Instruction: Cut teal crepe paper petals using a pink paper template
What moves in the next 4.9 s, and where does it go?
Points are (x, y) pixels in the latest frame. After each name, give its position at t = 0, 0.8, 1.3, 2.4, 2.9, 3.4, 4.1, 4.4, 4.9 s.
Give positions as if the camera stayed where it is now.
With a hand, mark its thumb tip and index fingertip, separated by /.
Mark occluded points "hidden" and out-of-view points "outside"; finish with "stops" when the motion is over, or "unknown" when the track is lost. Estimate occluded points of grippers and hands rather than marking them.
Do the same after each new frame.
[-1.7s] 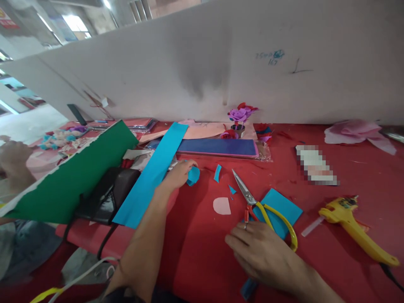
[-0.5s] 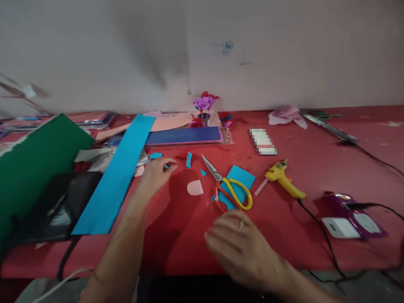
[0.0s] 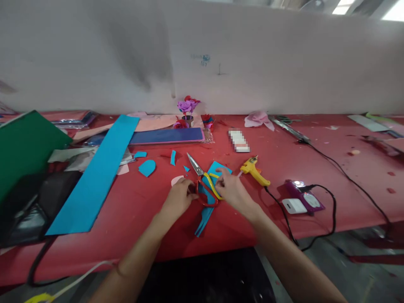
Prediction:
scissors with red and yellow handles: (203, 178) (216, 174) (205, 154) (202, 154) (202, 154) (202, 154) (202, 154) (201, 153) (205, 144)
thin black cable: hidden hidden hidden hidden hidden (88, 156) (64, 166) stops
left hand: (196, 194)/(196, 189) (189, 176)/(191, 176) (184, 175)/(188, 171) unknown
right hand: (219, 186)/(214, 172) (218, 188)/(217, 170) (210, 166)/(210, 152) unknown

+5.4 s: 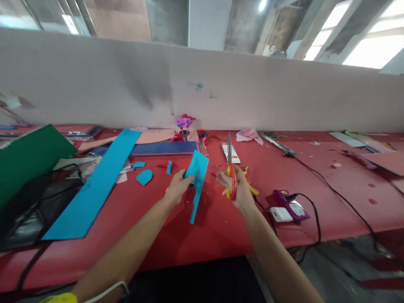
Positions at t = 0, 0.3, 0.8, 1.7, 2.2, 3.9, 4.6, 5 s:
scissors with red and yellow handles: (230, 170) (209, 161) (209, 165) (206, 169) (216, 163) hidden (211, 165) (212, 165)
pink paper petal template: (174, 190) (174, 190) hidden hidden (175, 187) (172, 167) (185, 171) (185, 172)
folded teal crepe paper piece: (197, 173) (186, 155) (188, 153) (184, 158) (197, 159) hidden (186, 162) (185, 161)
left hand: (197, 176)/(193, 177) (189, 164)/(185, 160) (194, 171)/(187, 161) (193, 171)/(189, 169) (174, 189)/(174, 184) (177, 167)/(176, 167) (190, 170)/(183, 172) (190, 169)/(184, 171)
right hand: (223, 173)/(229, 168) (202, 158)/(207, 160) (197, 169)/(205, 161) (193, 174)/(201, 166) (204, 166)/(213, 160) unknown

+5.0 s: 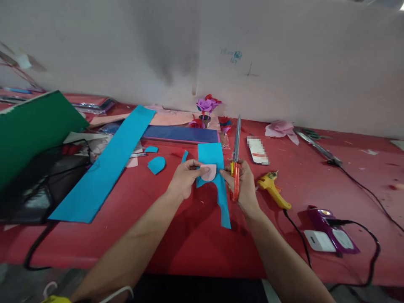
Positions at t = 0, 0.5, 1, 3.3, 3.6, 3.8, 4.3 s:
scissors with red and yellow handles: (235, 164) (236, 164) (234, 166) (213, 188) stops
pink paper petal template: (208, 173) (208, 173) (211, 173) (191, 149) (188, 148) (187, 150) (184, 149)
folded teal crepe paper piece: (212, 161) (213, 160) (215, 159) (190, 136) (190, 134) (192, 137) (188, 134)
left hand: (212, 168)/(203, 168) (213, 171)/(202, 160) (214, 169)/(197, 150) (197, 147)/(190, 145) (194, 147)/(189, 143) (192, 148)/(188, 144) (191, 147)/(185, 146)
right hand: (219, 170)/(231, 161) (220, 170)/(232, 161) (220, 171)/(231, 161) (210, 181)/(208, 192) unknown

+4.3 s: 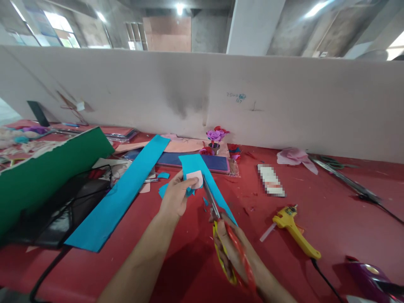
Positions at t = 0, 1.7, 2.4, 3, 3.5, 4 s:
scissors with red and yellow handles: (221, 224) (233, 224) (235, 224) (233, 224) (235, 216) (238, 205)
pink paper petal template: (195, 179) (194, 186) (196, 191) (197, 193) (199, 197) (222, 226)
folded teal crepe paper piece: (199, 167) (207, 177) (214, 180) (200, 187) (209, 209) (209, 209)
teal paper petal: hidden hidden hidden hidden (193, 186) (215, 212)
left hand: (201, 179)/(196, 176) (197, 187)/(196, 169) (199, 194)/(199, 170) (199, 195)/(198, 170) (202, 199)/(201, 173) (221, 227)/(225, 191)
right hand: (216, 218)/(211, 226) (236, 215)/(220, 228) (233, 229)/(230, 233) (229, 225)/(227, 230) (229, 215)/(224, 214) (225, 219)/(230, 201)

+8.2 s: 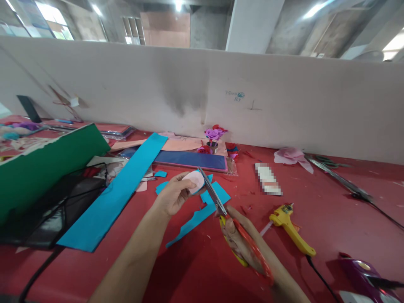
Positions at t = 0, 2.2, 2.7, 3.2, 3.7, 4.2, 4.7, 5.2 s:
scissors with red and yellow handles: (227, 219) hidden (230, 218) (232, 209) (232, 209) (230, 209) (238, 207) (227, 212)
pink paper petal template: (195, 181) (200, 183) (198, 179) (158, 188) (160, 188) (179, 191) (212, 215) (209, 219)
teal paper petal: (196, 190) hidden hidden hidden hidden (179, 186) (218, 209) (210, 209)
left hand: (197, 185)/(197, 178) (200, 188)/(202, 181) (198, 185)/(198, 180) (155, 183)/(160, 184) (158, 182)/(164, 184) (171, 189)/(176, 185) (215, 221)/(217, 207) (207, 212)/(205, 223)

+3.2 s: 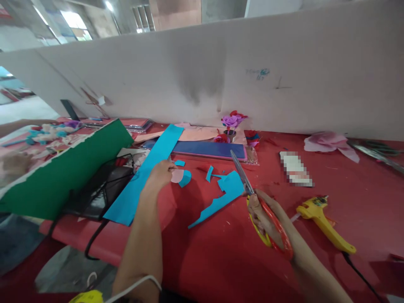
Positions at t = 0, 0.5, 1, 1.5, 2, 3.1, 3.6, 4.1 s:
pink paper petal template: (177, 176) (179, 176) (198, 179) (232, 203) (230, 206) (230, 202) stops
teal paper petal: hidden hidden (197, 174) (238, 196) (230, 196) (188, 174) stops
left hand: (174, 172)/(179, 172) (177, 170)/(183, 173) (190, 176)/(194, 173) (235, 208)/(237, 195) (226, 199)/(225, 210) (191, 179)/(190, 178) (181, 176)/(183, 174) (180, 171)/(187, 174)
right hand: (250, 193)/(243, 197) (250, 194)/(252, 208) (242, 196)/(242, 201) (242, 202)/(251, 191) (231, 210)/(239, 194) (234, 210)/(238, 193) (235, 209)/(239, 193) (236, 206)/(239, 192)

